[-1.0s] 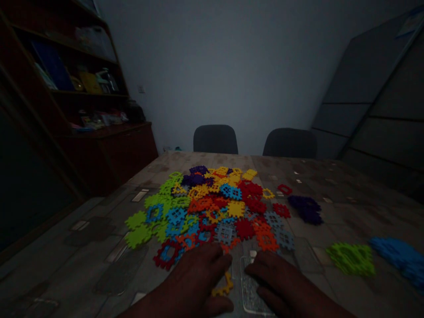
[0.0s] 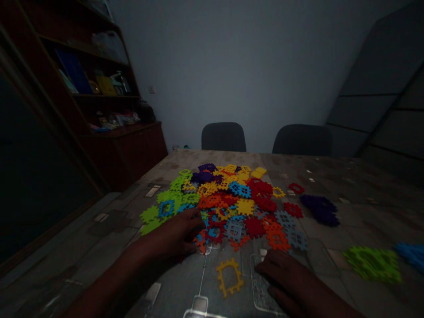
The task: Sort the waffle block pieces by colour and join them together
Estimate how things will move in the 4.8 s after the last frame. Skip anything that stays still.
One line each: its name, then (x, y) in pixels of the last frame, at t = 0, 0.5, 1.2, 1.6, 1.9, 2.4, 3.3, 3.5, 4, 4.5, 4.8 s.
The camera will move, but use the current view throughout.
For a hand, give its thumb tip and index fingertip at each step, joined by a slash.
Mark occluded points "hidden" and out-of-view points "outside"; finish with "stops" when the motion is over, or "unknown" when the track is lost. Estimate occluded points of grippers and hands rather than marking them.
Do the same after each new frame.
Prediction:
orange square window piece: (277, 238) (277, 238) (277, 238) (275, 241) (274, 240) (273, 238) (273, 226) (274, 228) (257, 275) (263, 280) (262, 291)
orange triangle piece: (270, 223) (270, 223) (270, 223) (270, 223) (270, 223) (272, 224) (272, 222) (271, 224) (249, 248) (247, 248) (250, 253)
orange triangle piece: (201, 242) (207, 241) (216, 246) (219, 249) (224, 247) (228, 255) (226, 252) stops
left hand: (192, 246)/(203, 235) (204, 242)/(203, 239) (211, 244)/(224, 243) (211, 243)/(228, 247) (220, 242)/(230, 242) (223, 245)/(229, 251) (222, 243)/(228, 248) (222, 240)/(228, 246) (223, 240)/(226, 244) (240, 270)/(246, 277) (255, 309)/(259, 313)
right hand: (278, 289)/(255, 275) (276, 289)/(255, 275) (285, 252)/(272, 249) (286, 249)/(272, 244) (279, 252)/(269, 232) (278, 247)/(276, 245) (278, 234)/(278, 240) (277, 234)/(274, 239) (269, 290)/(268, 298) (265, 278)/(249, 254) (266, 270)/(252, 250)

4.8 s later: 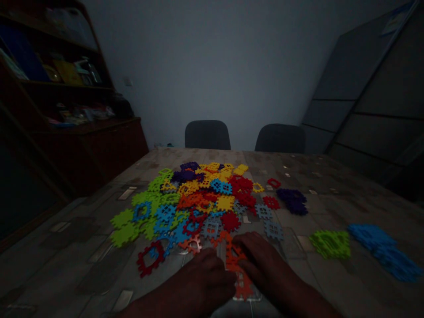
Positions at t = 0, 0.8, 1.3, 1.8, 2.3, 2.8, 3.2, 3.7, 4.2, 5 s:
orange triangle piece: (229, 248) (252, 263) (249, 265) (249, 234) (252, 235) (247, 239) (250, 238) (250, 238) (243, 246) (243, 243)
orange triangle piece: (193, 246) (193, 246) (193, 246) (193, 246) (194, 248) (204, 238) (249, 235) (248, 235) (243, 243) (243, 242)
left hand: (231, 301)/(234, 304) (213, 259)/(221, 263) (199, 238)/(206, 241) (184, 226)/(189, 228) (194, 249)/(201, 244) (203, 243)/(206, 223) (249, 246)/(243, 233) (234, 230)/(238, 216) (210, 243)/(220, 235) (210, 247)/(215, 240)
right hand: (243, 262)/(231, 245) (260, 250)/(250, 242) (255, 265)/(246, 260) (256, 242)/(246, 243) (264, 241)/(254, 232) (260, 242)/(249, 220) (270, 263)/(254, 225) (269, 243)/(256, 223) (254, 245)/(241, 238) (254, 249)/(241, 230)

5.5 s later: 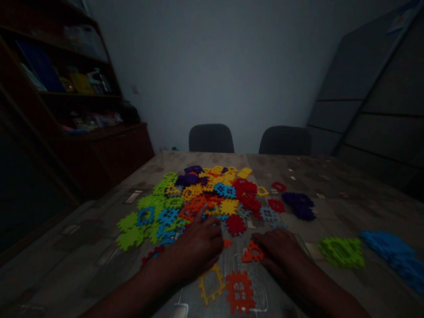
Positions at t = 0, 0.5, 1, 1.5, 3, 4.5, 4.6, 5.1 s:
orange square window piece: (240, 292) (240, 292) (240, 292) (240, 292) (240, 292) (240, 292) (238, 300) (241, 304)
orange triangle piece: (252, 254) (253, 253) (243, 258) hidden (255, 253) stops
orange triangle piece: (226, 244) (229, 246) (231, 263) (230, 264) (234, 253) (242, 292) (238, 291) (241, 296)
left hand: (219, 250)/(218, 254) (218, 250)/(221, 254) (208, 224)/(213, 228) (178, 203)/(184, 200) (232, 262)/(234, 257) (230, 293)/(252, 295) (231, 283)/(249, 290) outside/(244, 290)
right hand: (264, 257)/(250, 241) (263, 255)/(252, 237) (251, 255)/(244, 249) (233, 256)/(225, 256) (275, 246)/(261, 222) (272, 244)/(259, 231) (273, 244)/(259, 231) (276, 243)/(259, 229)

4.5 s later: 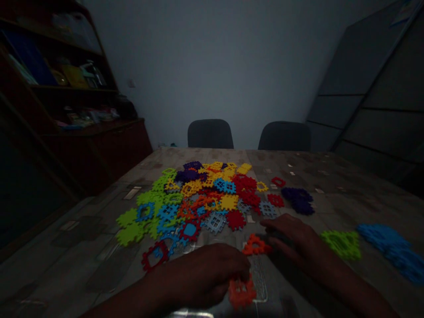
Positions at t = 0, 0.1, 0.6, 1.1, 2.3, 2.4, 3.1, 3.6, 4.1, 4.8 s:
orange square window piece: (242, 291) (238, 292) (241, 296) (243, 293) (242, 291) (241, 290) (234, 258) (231, 244) (248, 236) (330, 196)
orange triangle piece: (256, 246) (256, 246) (256, 246) (256, 246) (256, 246) (256, 246) (251, 246) (260, 244) (346, 212) (345, 198)
orange triangle piece: (256, 245) (256, 245) (256, 245) (256, 245) (256, 245) (256, 245) (251, 244) (259, 242) (345, 210) (343, 198)
left hand: (230, 286)/(252, 287) (231, 276)/(249, 283) (241, 317)/(244, 282) (241, 307)/(241, 279) (231, 315)/(252, 266) (230, 310)/(251, 267) (225, 270)/(237, 229) (224, 257)/(228, 217) (239, 244)/(243, 212) (332, 198)/(328, 187)
right hand: (271, 238)/(258, 226) (272, 238)/(259, 226) (275, 237)/(259, 224) (275, 238)/(259, 225) (276, 242)/(260, 227) (275, 246)/(260, 226) (260, 251)/(244, 229) (262, 247)/(252, 228) (348, 215)/(332, 194) (340, 200)/(333, 189)

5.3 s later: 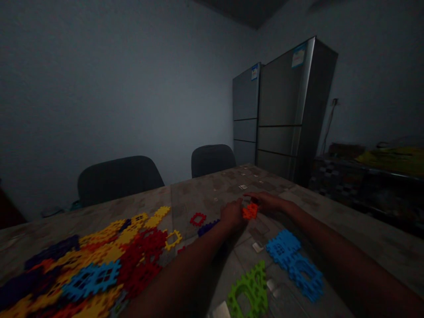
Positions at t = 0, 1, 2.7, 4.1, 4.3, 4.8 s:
orange square window piece: (248, 213) (247, 212) (236, 223) stops
orange triangle piece: (252, 209) (250, 210) (237, 221) stops
red square window piece: hidden hidden (142, 283) (142, 283) (142, 283) (130, 301)
left hand: (248, 216)/(243, 206) (246, 212)/(242, 203) outside unknown
right hand: (254, 210)/(243, 198) (249, 207)/(243, 197) (224, 283)/(215, 255) outside outside/(142, 294) outside/(135, 279)

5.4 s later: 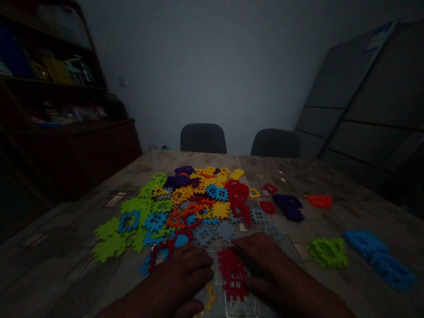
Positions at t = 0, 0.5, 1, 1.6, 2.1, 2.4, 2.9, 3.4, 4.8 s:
red solid square piece: (229, 261) (229, 261) (229, 261) (232, 268) (226, 262) (230, 272) (226, 262) (230, 278) (229, 279)
red square window piece: (235, 278) (236, 282) (239, 282) (249, 288) (244, 287) (248, 288) (247, 286) (260, 273) (261, 273)
left hand: (205, 305)/(220, 285) (193, 274)/(198, 288) (197, 266)/(207, 271) (220, 288)/(235, 255) (221, 281)/(228, 241) (219, 290)/(232, 250) (218, 277)/(226, 240) (211, 292)/(236, 259) (212, 292)/(236, 265)
right hand: (254, 288)/(232, 252) (254, 284)/(232, 252) (251, 304)/(227, 249) (264, 301)/(239, 250) (248, 281)/(230, 246) (254, 256)/(239, 237) (254, 315)/(234, 244) (277, 285)/(245, 245) (247, 216)/(239, 211)

